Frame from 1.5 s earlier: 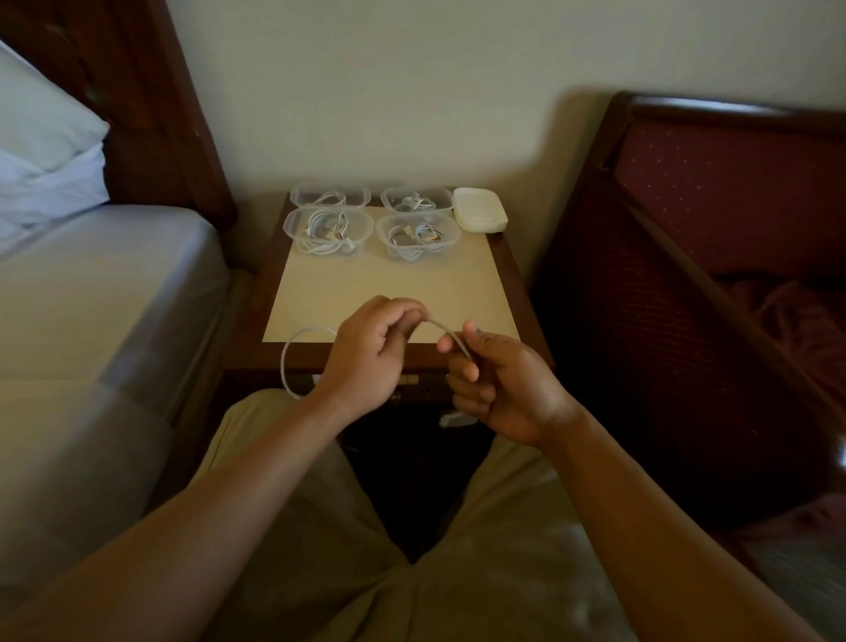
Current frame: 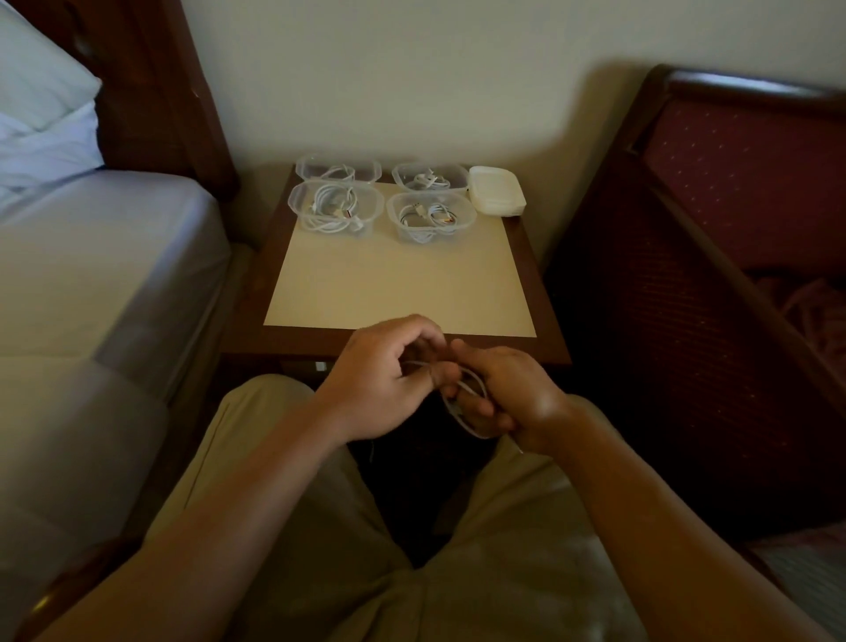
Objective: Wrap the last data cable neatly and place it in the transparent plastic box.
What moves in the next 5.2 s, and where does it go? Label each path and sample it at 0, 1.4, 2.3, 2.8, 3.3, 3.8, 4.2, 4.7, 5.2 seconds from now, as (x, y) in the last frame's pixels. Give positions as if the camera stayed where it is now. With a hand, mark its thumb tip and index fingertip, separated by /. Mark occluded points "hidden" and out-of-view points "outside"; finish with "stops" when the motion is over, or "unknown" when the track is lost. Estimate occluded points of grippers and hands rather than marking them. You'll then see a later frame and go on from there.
white data cable: (465, 394) (426, 424) (441, 372) (444, 376) (465, 347) (450, 410) (477, 365) (466, 343) (438, 407)
left hand: (455, 368)/(449, 355) (434, 338)/(460, 349) (448, 382)/(428, 383) (431, 339)/(447, 351) (446, 400)/(438, 412) (465, 357)/(446, 355) (457, 361)/(480, 367) (441, 390)/(440, 405) (432, 344)/(431, 356)
right hand: (456, 340)/(451, 391) (432, 340)/(419, 367) (445, 363)/(444, 399) (463, 305)/(462, 326) (439, 363)/(445, 384) (451, 342)/(464, 390) (504, 284)/(486, 303) (435, 348)/(446, 381) (444, 323)/(435, 386)

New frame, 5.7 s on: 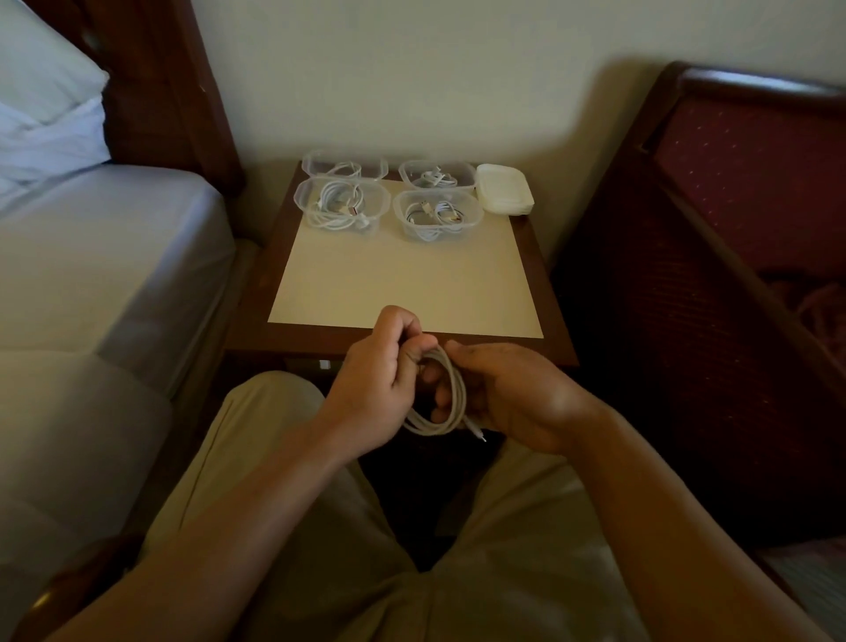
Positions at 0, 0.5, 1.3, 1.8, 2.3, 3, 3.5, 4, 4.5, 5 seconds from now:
white data cable: (439, 394) (424, 394) (435, 393) (430, 384) (419, 374) (429, 386) (439, 401) (439, 390) (438, 373) (436, 361)
left hand: (431, 336)/(423, 342) (417, 337)/(414, 343) (427, 340)/(424, 345) (419, 327)/(421, 345) (401, 313)/(399, 329) (409, 346)/(432, 356) (419, 361)/(433, 376) (414, 353)/(439, 364) (436, 386)/(446, 344) (422, 359)/(419, 329)
right hand: (448, 343)/(422, 383) (484, 375)/(455, 365) (429, 394)/(433, 377) (431, 378)/(424, 386) (446, 368)/(427, 373) (451, 368)/(436, 383) (461, 384)/(462, 402) (455, 379)/(443, 392) (456, 359)/(444, 370) (455, 348)/(448, 364)

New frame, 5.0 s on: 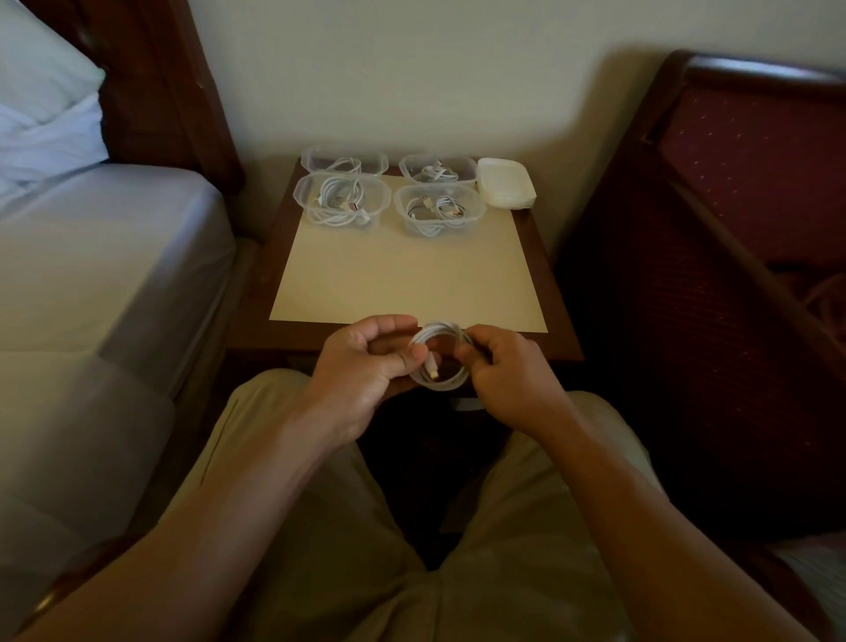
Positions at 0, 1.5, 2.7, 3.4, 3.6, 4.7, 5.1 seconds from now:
white data cable: (440, 356) (427, 368) (435, 367) (441, 305) (445, 253) (347, 145) (347, 156)
left hand: (426, 355)/(422, 324) (390, 322)/(403, 335) (408, 344)/(400, 354) (417, 289)/(417, 307) (422, 245)/(429, 250) (306, 142)/(315, 153) (312, 149)/(319, 162)
right hand: (458, 343)/(452, 360) (445, 362)/(431, 370) (454, 361)/(439, 362) (463, 301)/(460, 317) (466, 255)/(459, 262) (361, 140)/(366, 151) (356, 152)/(368, 154)

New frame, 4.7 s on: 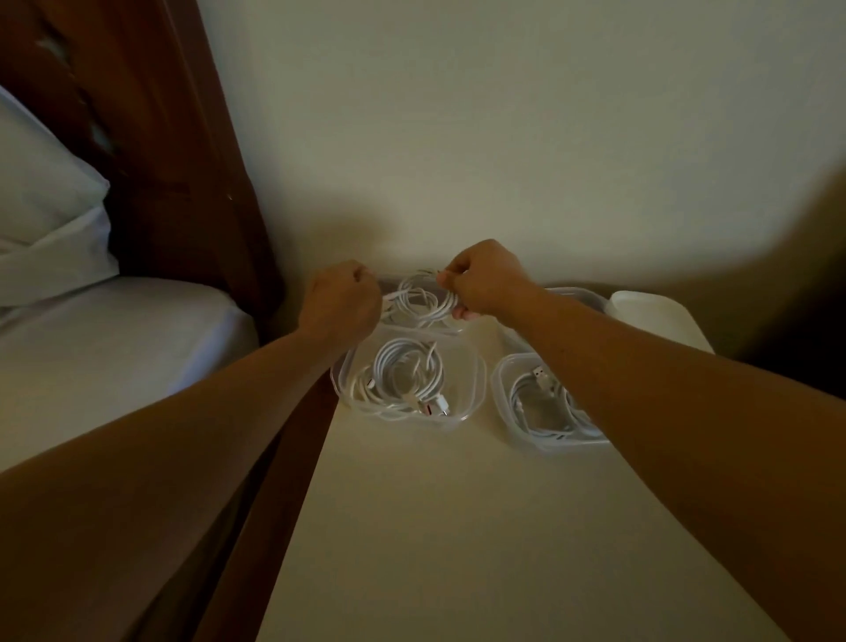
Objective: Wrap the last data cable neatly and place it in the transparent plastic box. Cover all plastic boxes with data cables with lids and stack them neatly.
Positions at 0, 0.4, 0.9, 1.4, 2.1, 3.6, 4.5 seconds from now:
white data cable: (422, 297) (420, 307) (416, 310) (425, 317) stops
transparent plastic box with cables: (555, 401) (555, 401) (555, 401) (555, 401) (582, 419) (556, 584) (533, 585)
white plastic lid: (658, 320) (658, 320) (658, 320) (658, 320) (670, 358) (635, 561) (600, 632)
left hand: (361, 280)/(372, 291) (369, 287)/(377, 302) (371, 285)/(380, 299) (431, 297)/(439, 292) (564, 433)/(551, 389) (483, 513)/(496, 477) (481, 544)/(468, 466)
right hand: (442, 276)/(447, 289) (432, 287)/(448, 287) (429, 297)/(451, 291) (500, 260)/(505, 289) (673, 395)/(668, 404) outside/(611, 477) outside/(561, 488)

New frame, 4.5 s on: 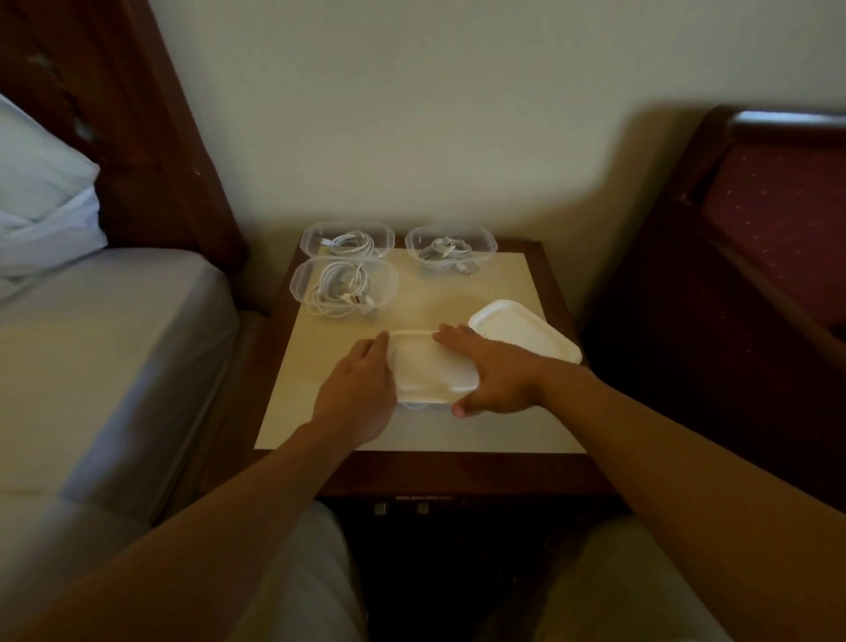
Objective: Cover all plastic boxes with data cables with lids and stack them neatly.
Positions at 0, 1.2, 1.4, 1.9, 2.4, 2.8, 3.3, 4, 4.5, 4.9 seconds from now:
transparent plastic box with cables: (344, 287) (357, 294) (368, 292) (429, 361) (431, 380) (432, 384) stops
white plastic lid: (435, 365) (445, 393) stops
white plastic lid: (524, 332) (519, 314) (521, 285) (448, 318) (440, 344) (438, 350) (439, 353) (437, 352) (436, 350) (434, 356)
left hand: (390, 362)/(382, 325) (322, 303)/(319, 297) (329, 292)/(332, 284) (402, 340)/(403, 335) (372, 377)/(385, 362) (373, 318)/(382, 336) (379, 330)/(370, 335) (377, 313)/(378, 334) (376, 311)/(385, 333) (386, 269)/(390, 297)
right hand: (453, 410)/(437, 329) (509, 360)/(535, 292) (502, 335)/(534, 267) (463, 380)/(449, 281) (465, 389)/(432, 310) (456, 392)/(424, 319) (440, 358)/(445, 291) (488, 306)/(486, 324) (491, 301)/(487, 324) (516, 312)/(512, 311)

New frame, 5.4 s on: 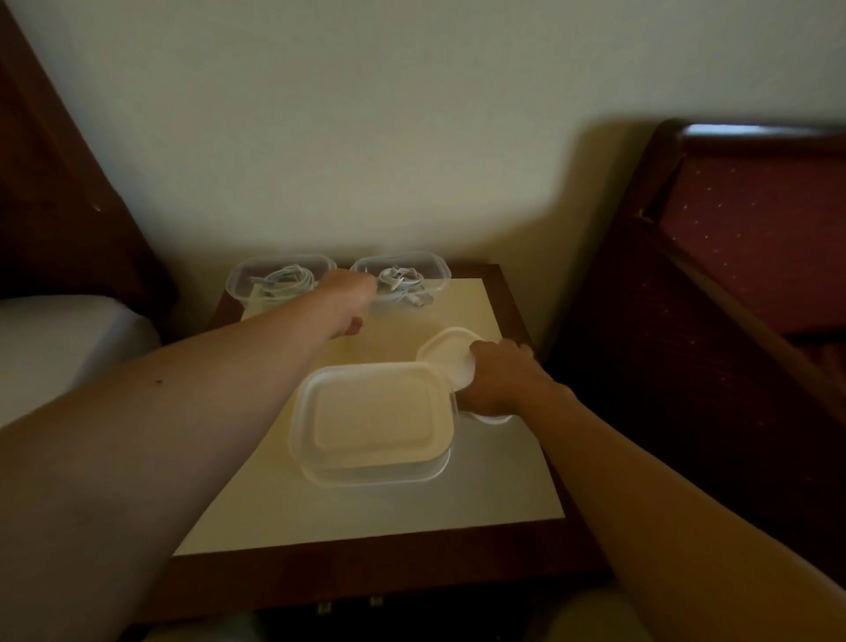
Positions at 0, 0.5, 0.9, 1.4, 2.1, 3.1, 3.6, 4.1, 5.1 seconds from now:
white data cable: (284, 281) (284, 281) (284, 281) (284, 281) (284, 281) (284, 281) (284, 281) (284, 281) (301, 272)
transparent plastic box with cables: (402, 279) (403, 280) (392, 260) (341, 370) (363, 444) (365, 442) (369, 439) (370, 446) (370, 446)
transparent plastic box with cables: (280, 279) (280, 279) (280, 279) (280, 279) (280, 279) (280, 279) (280, 279) (280, 279) (301, 273)
white plastic lid: (460, 363) (463, 348) (465, 308) (245, 471) (333, 455) (357, 411) (364, 393) stops
white plastic lid: hidden hidden (497, 402) (497, 402) (497, 402) (497, 402) (497, 402) (476, 376) (452, 299)
left hand: (365, 278)/(358, 282) (369, 302)/(372, 288) (350, 277)/(351, 280) (311, 348)/(308, 367) (292, 430)/(295, 428) (279, 363)/(285, 389) (290, 386)/(289, 407) (264, 325)/(276, 335) (260, 275)/(271, 274)
right hand: (443, 407)/(471, 354) (447, 397)/(469, 344) (453, 349)/(474, 281) (373, 399)/(362, 259) (403, 448)/(355, 340) (360, 402)/(369, 339) (432, 364)/(443, 327) (474, 365)/(470, 332) (422, 327)/(445, 280)

